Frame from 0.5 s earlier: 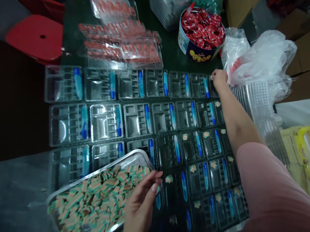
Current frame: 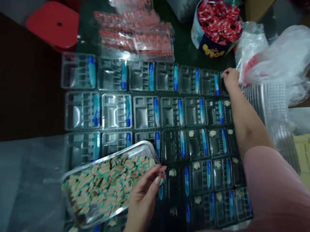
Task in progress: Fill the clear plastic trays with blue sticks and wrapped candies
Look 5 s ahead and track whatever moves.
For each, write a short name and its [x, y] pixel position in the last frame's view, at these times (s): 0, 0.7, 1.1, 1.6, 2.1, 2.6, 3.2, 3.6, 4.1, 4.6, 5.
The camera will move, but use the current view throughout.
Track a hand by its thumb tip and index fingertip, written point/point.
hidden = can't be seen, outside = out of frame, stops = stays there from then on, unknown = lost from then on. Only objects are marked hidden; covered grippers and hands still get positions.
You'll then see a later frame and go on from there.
tan and green wrapped candy: hidden hidden hidden hidden hidden [127, 189] [103, 218] [103, 225] [111, 212] [87, 231] [109, 208]
left hand: [160, 177]/[158, 165] [118, 188]/[120, 179] [118, 190]/[124, 181] [134, 167]/[140, 163] [117, 191]/[117, 187] [114, 206]/[116, 196] [104, 215]/[111, 201] [103, 222]/[110, 207] [100, 226]/[106, 210] [95, 223]/[103, 205] [109, 213]/[115, 195]

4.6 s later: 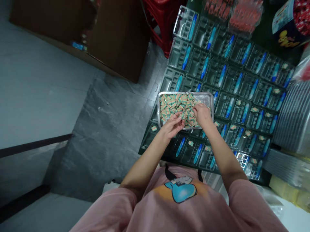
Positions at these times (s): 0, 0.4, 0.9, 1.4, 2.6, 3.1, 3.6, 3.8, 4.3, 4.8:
tan and green wrapped candy: [182, 117] [193, 112] [207, 103] [278, 57] [268, 57] [270, 59] stops
left hand: [183, 118]/[181, 114] [191, 116]/[188, 112] [208, 105]/[202, 102] [215, 103]/[211, 100] [218, 103]/[214, 101] [190, 102]/[185, 98] [182, 114]/[179, 110] [179, 116]/[177, 111] [172, 118]/[172, 114] [167, 119]/[167, 114]
right hand: [193, 109]/[191, 110] [192, 113]/[191, 114] [208, 106]/[207, 104] [276, 56]/[274, 59] [269, 56]/[268, 57] [222, 98]/[219, 97] [204, 108]/[204, 108] [205, 104]/[204, 104] stops

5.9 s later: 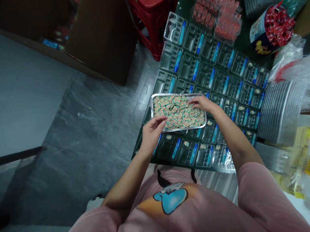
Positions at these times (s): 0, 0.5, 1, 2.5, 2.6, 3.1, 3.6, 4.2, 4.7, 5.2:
tan and green wrapped candy: hidden hidden [189, 100] [188, 111] [188, 112] [192, 114] [199, 113] [252, 87] [245, 84] [244, 84]
left hand: [166, 122]/[165, 118] [166, 122]/[165, 118] [165, 123]/[165, 118] [187, 117]/[185, 107] [187, 117]/[186, 109] [190, 117]/[190, 111] [196, 117]/[193, 113] [207, 115]/[203, 109] [210, 113]/[206, 108] [211, 112]/[208, 108]
right hand: [192, 108]/[189, 105] [191, 106]/[191, 105] [190, 107]/[190, 104] [188, 115]/[187, 109] [188, 116]/[187, 112] [193, 117]/[191, 113] [198, 116]/[196, 112] [250, 87]/[251, 86] [244, 86]/[244, 84] [245, 85]/[243, 84]

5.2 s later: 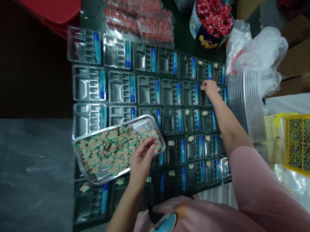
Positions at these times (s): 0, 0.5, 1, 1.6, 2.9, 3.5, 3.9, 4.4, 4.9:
tan and green wrapped candy: hidden hidden hidden hidden [112, 165] [120, 159] [111, 164] [110, 166] [107, 172]
left hand: [155, 146]/[153, 138] [148, 153]/[147, 146] [126, 163]/[127, 154] [116, 152]/[119, 145] [103, 171]/[111, 161] [98, 166]/[97, 158] [102, 169]/[106, 160] [104, 172]/[106, 161] [100, 171]/[104, 162]
right hand: [204, 87]/[202, 87] [204, 88]/[202, 89] [160, 125]/[158, 124] [131, 139]/[126, 140] [111, 168]/[120, 161] [116, 161]/[126, 153] [110, 166]/[123, 157] [111, 170]/[117, 165] [106, 176]/[109, 176]

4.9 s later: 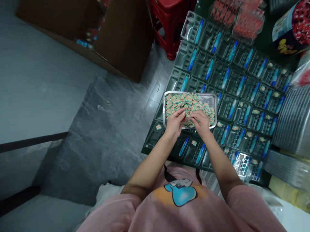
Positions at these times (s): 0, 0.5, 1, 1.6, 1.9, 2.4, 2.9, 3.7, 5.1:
tan and green wrapped candy: [188, 115] [197, 114] [188, 110] [190, 109] [190, 109] [197, 107] [219, 104] [249, 78] [250, 78]
left hand: [187, 113]/[185, 109] [178, 106]/[176, 103] [185, 109]/[184, 105] [189, 112]/[186, 106] [187, 110]/[186, 106] [196, 111]/[193, 106] [216, 108]/[212, 104] [214, 103]/[210, 99] [205, 107]/[202, 102]
right hand: [190, 117]/[188, 119] [196, 114]/[196, 115] [189, 113]/[190, 112] [191, 111]/[193, 110] [191, 110]/[192, 112] [197, 109]/[197, 110] [218, 107]/[217, 105] [247, 79]/[247, 79] [252, 79]/[250, 78]

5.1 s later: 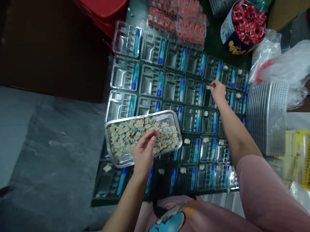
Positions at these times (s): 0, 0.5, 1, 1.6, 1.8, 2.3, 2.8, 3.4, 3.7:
tan and green wrapped candy: hidden hidden hidden hidden hidden hidden [157, 129] [135, 140] [135, 143]
left hand: [155, 137]/[153, 131] [156, 139]/[155, 132] [159, 138]/[157, 132] [135, 141]/[134, 135] [137, 143]/[136, 137] [131, 140]/[135, 133] [141, 129]/[144, 129] [130, 143]/[133, 138] [132, 145]/[133, 141]
right hand: [212, 86]/[210, 86] [215, 86]/[213, 84] [212, 86]/[211, 85] [208, 90]/[206, 87] [179, 115]/[176, 113] [159, 128]/[156, 128] [156, 130]/[157, 128] [132, 144]/[139, 140] [132, 146]/[139, 141]

